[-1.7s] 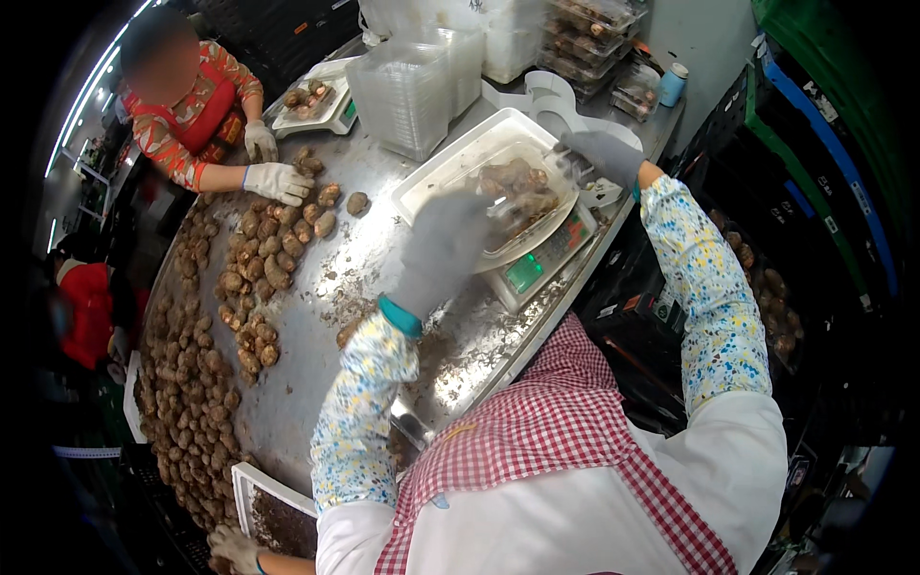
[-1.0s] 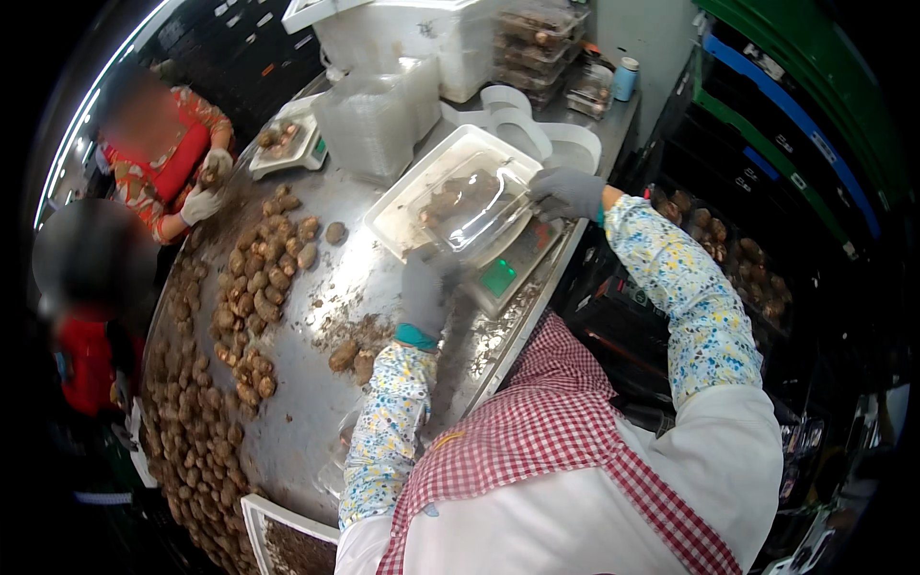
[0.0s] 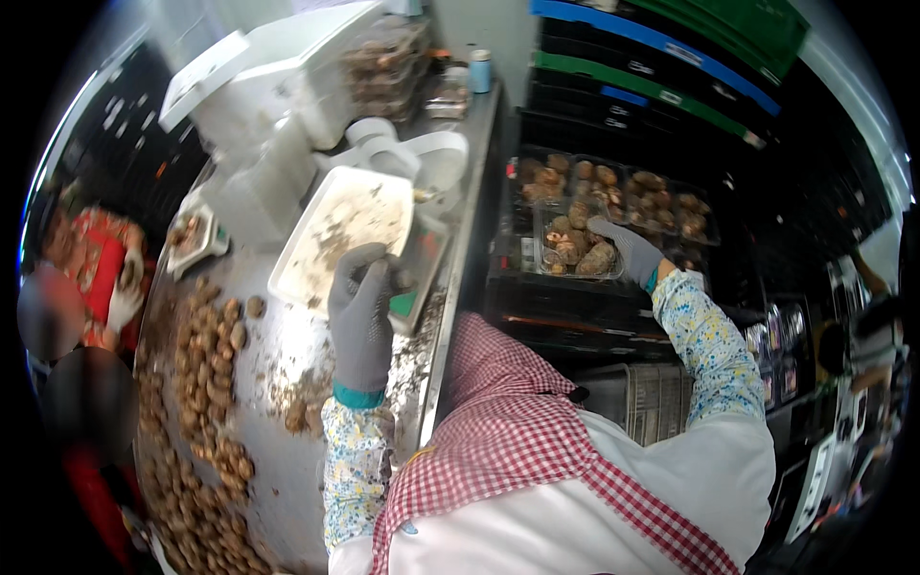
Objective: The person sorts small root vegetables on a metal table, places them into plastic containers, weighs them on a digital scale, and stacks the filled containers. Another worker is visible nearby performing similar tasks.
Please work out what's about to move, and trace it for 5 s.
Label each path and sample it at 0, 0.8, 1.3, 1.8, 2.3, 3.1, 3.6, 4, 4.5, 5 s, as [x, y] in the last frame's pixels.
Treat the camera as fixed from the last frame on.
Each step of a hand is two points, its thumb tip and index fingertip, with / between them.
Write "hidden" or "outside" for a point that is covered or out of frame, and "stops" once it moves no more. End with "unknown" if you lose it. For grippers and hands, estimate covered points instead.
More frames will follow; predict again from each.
clear clamshell box of taro: [326, 508] [326, 508] [348, 501] [325, 296] [336, 260] [336, 260] [345, 255] [341, 259] [335, 262] [327, 262]
large oblong taro: hidden hidden [381, 486] [345, 307] [342, 270] stops
left hand: [384, 264]/[388, 248] [293, 486]/[293, 479] [374, 525]/[366, 523] [288, 316]/[283, 309] [292, 365]/[281, 356] [298, 331]/[285, 320] [341, 292]/[314, 256] [336, 297]/[320, 259] [319, 291]/[316, 266] [338, 296]/[324, 276]
right hand: [595, 221]/[576, 225] [308, 441]/[298, 433] [325, 462]/[328, 451] [351, 234]/[357, 228] [423, 229]/[416, 211] [385, 190]/[379, 179] [370, 240]/[358, 240] [377, 247]/[339, 256] [379, 254]/[351, 249] [366, 250]/[357, 230]

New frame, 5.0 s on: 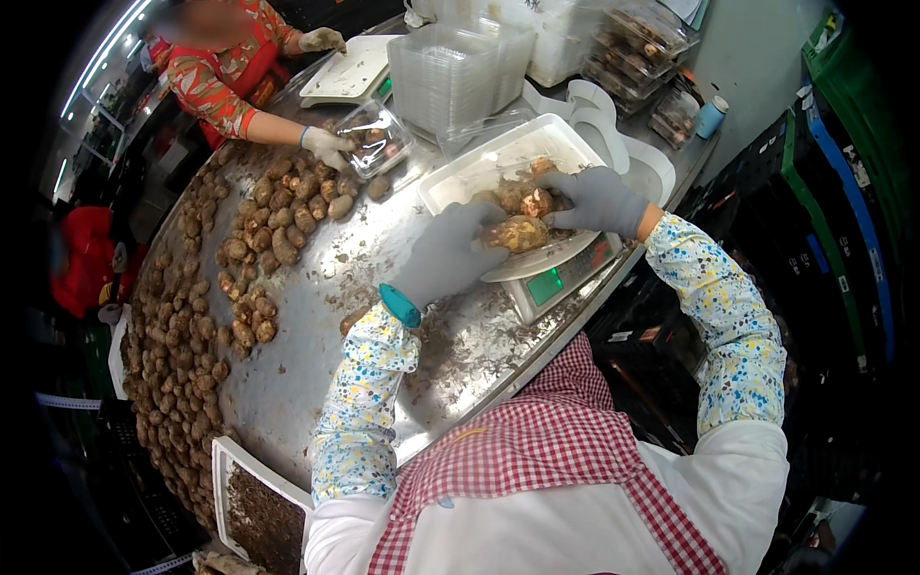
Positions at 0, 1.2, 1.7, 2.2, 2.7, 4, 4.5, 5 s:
large oblong taro: [517, 233] [547, 239] [533, 242] stops
left hand: [500, 251]/[496, 220] [533, 251]/[525, 240] [448, 206]/[444, 190] [427, 227]/[432, 214] [449, 211]/[448, 194] [430, 232]/[432, 219] [443, 214]/[442, 199] [478, 140]/[449, 108]
right hand: [550, 221]/[549, 193] [535, 180]/[544, 167] [593, 126]/[594, 120] [575, 178]/[590, 175] [505, 228]/[510, 210] [506, 237]/[495, 210] [516, 218]/[508, 186] [595, 125]/[590, 117]

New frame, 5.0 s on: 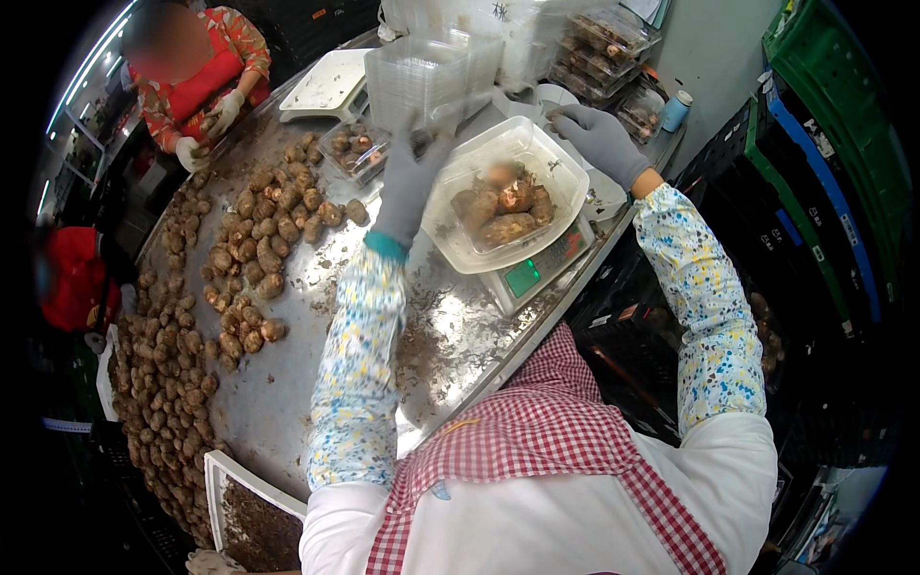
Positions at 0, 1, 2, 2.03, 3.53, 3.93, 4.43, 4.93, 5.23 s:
clear clamshell box of taro: [505, 206] [510, 208] [647, 109] [649, 107] hidden hidden [641, 106] stops
empty clear clamshell box: hidden hidden hidden hidden hidden [274, 329] [286, 389] stops
left hand: [450, 140]/[422, 112] [473, 262]/[469, 226] [339, 200]/[335, 191] [322, 216]/[319, 207] [354, 241]/[358, 236] [242, 373]/[249, 336] [240, 443]/[205, 444] [303, 155]/[290, 163] [350, 150]/[350, 157]
right hand: [560, 121]/[555, 115] [571, 206]/[567, 207] [666, 111]/[664, 112] [665, 111]/[664, 111] [399, 36]/[408, 33] [358, 285]/[344, 290] [321, 338]/[301, 348] [363, 129]/[369, 124] [360, 140]/[368, 137]

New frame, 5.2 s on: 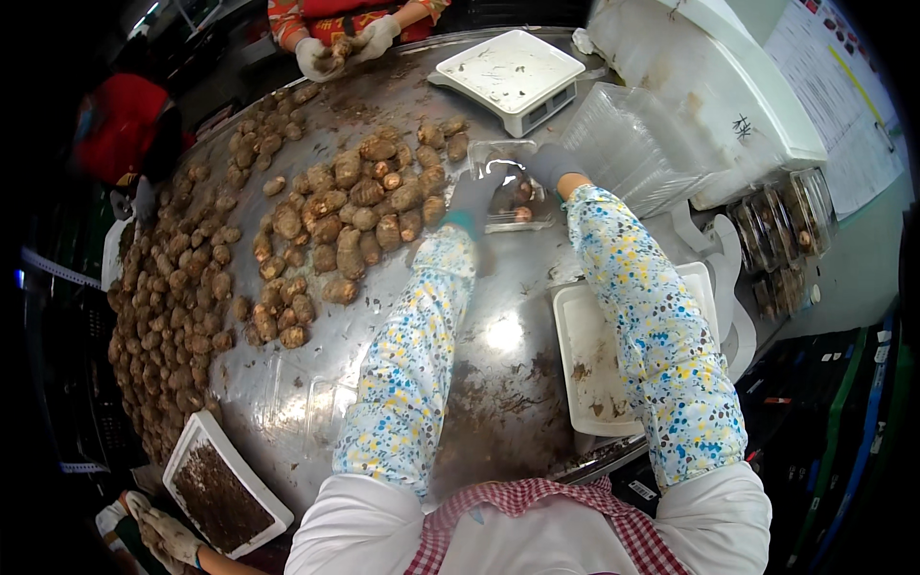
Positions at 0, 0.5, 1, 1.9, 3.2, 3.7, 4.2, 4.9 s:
clear clamshell box of taro: [510, 187] [502, 205] [584, 462] [722, 542] hidden hidden hidden hidden
empty clear clamshell box: [323, 395] [323, 395] [323, 395] [323, 395] [323, 395] [348, 448] [345, 480] [345, 480]
oval taro with cut tip: hidden hidden hidden hidden [412, 410] [415, 385] [414, 454] [422, 458]
left hand: [503, 175]/[496, 176] [475, 196]/[489, 176] [589, 494]/[621, 410] [698, 491]/[703, 493] [385, 440]/[387, 423] [419, 467]/[393, 442] [384, 452]/[398, 423] [388, 464]/[405, 435]
right hand: [521, 171]/[528, 167] [543, 150]/[548, 191] [664, 452]/[632, 411] outside/[730, 559] [541, 328]/[536, 309] [431, 382]/[447, 358] [435, 455]/[440, 430] [452, 432]/[439, 418]

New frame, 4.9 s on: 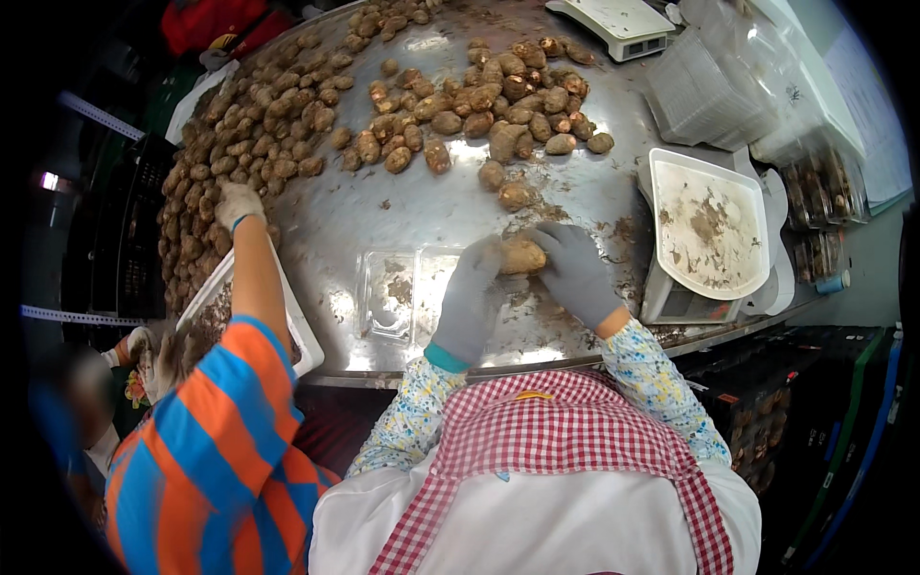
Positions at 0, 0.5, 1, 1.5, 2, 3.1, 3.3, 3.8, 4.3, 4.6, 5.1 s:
clear clamshell box: hidden hidden hidden hidden hidden [758, 113] [750, 181] [712, 228] stops
oval taro with cut tip: [520, 256] [538, 231] [554, 247] [542, 252] [527, 242] [539, 257] [549, 268] [598, 286] [617, 319] [671, 302] [718, 252]
large brown taro: hidden [481, 283] [534, 319] [534, 319] [534, 319] [534, 319] [534, 319] [534, 319] [550, 331] [559, 338] [566, 296]
left hand: [486, 254]/[504, 238] [472, 254]/[485, 254] [554, 272]/[548, 234] [556, 276]/[541, 224] [542, 269]/[523, 227] [528, 262]/[539, 235] [551, 278]/[553, 240] [587, 312]/[597, 254] [591, 337]/[611, 272] [594, 310]/[593, 246] [557, 254]/[569, 248]
right hand: [542, 257]/[534, 237] [554, 223]/[537, 218] [573, 257]/[569, 235] [740, 81]/[752, 74] [706, 76]/[718, 86] [763, 98]/[765, 97] [765, 217]/[766, 212] [716, 297]/[716, 276] [645, 328]/[643, 302] [659, 314]/[690, 278] [626, 300]/[640, 272]

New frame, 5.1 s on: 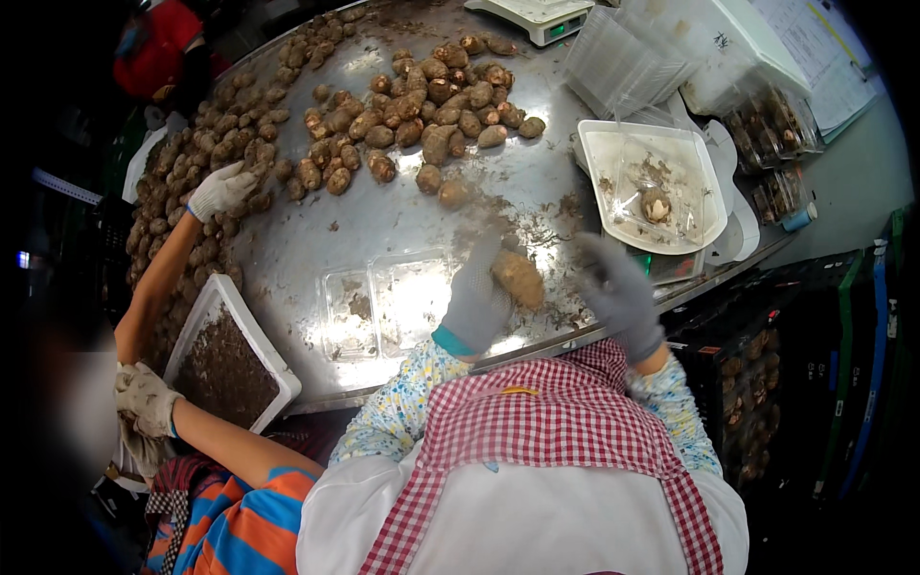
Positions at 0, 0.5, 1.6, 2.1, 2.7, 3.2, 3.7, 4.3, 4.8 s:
large brown taro: [517, 279] [600, 241] [647, 174] stops
round taro with cut tip: [456, 193] [456, 193] [517, 224] [627, 202] [639, 197] stops
small round brown taro: [428, 178] [428, 178] [430, 174] [475, 185] [531, 216] [590, 203] [677, 181] [677, 181] hidden
long brown taro: [437, 144] [437, 144] [437, 144] [437, 144] [437, 144] [437, 144] [442, 136] [508, 195] [667, 173]
small oval brown taro: hidden hidden hidden hidden [391, 191] [391, 191] [391, 191] [391, 191] [433, 175]
left hand: [501, 239]/[513, 232] [532, 260]/[527, 252] [475, 200]/[456, 173] [476, 198]/[475, 178] [504, 209]/[536, 216] [505, 220]/[494, 220] [451, 149]/[424, 122] [478, 212]/[478, 176] [442, 188]/[435, 168]
right hand: [578, 271]/[587, 241] [628, 238]/[628, 218] [520, 248]/[524, 201] [631, 202]/[635, 184] [547, 234]/[555, 192] [592, 216]/[611, 181] [606, 190]/[614, 160] [524, 208]/[543, 172] [640, 198]/[655, 173]

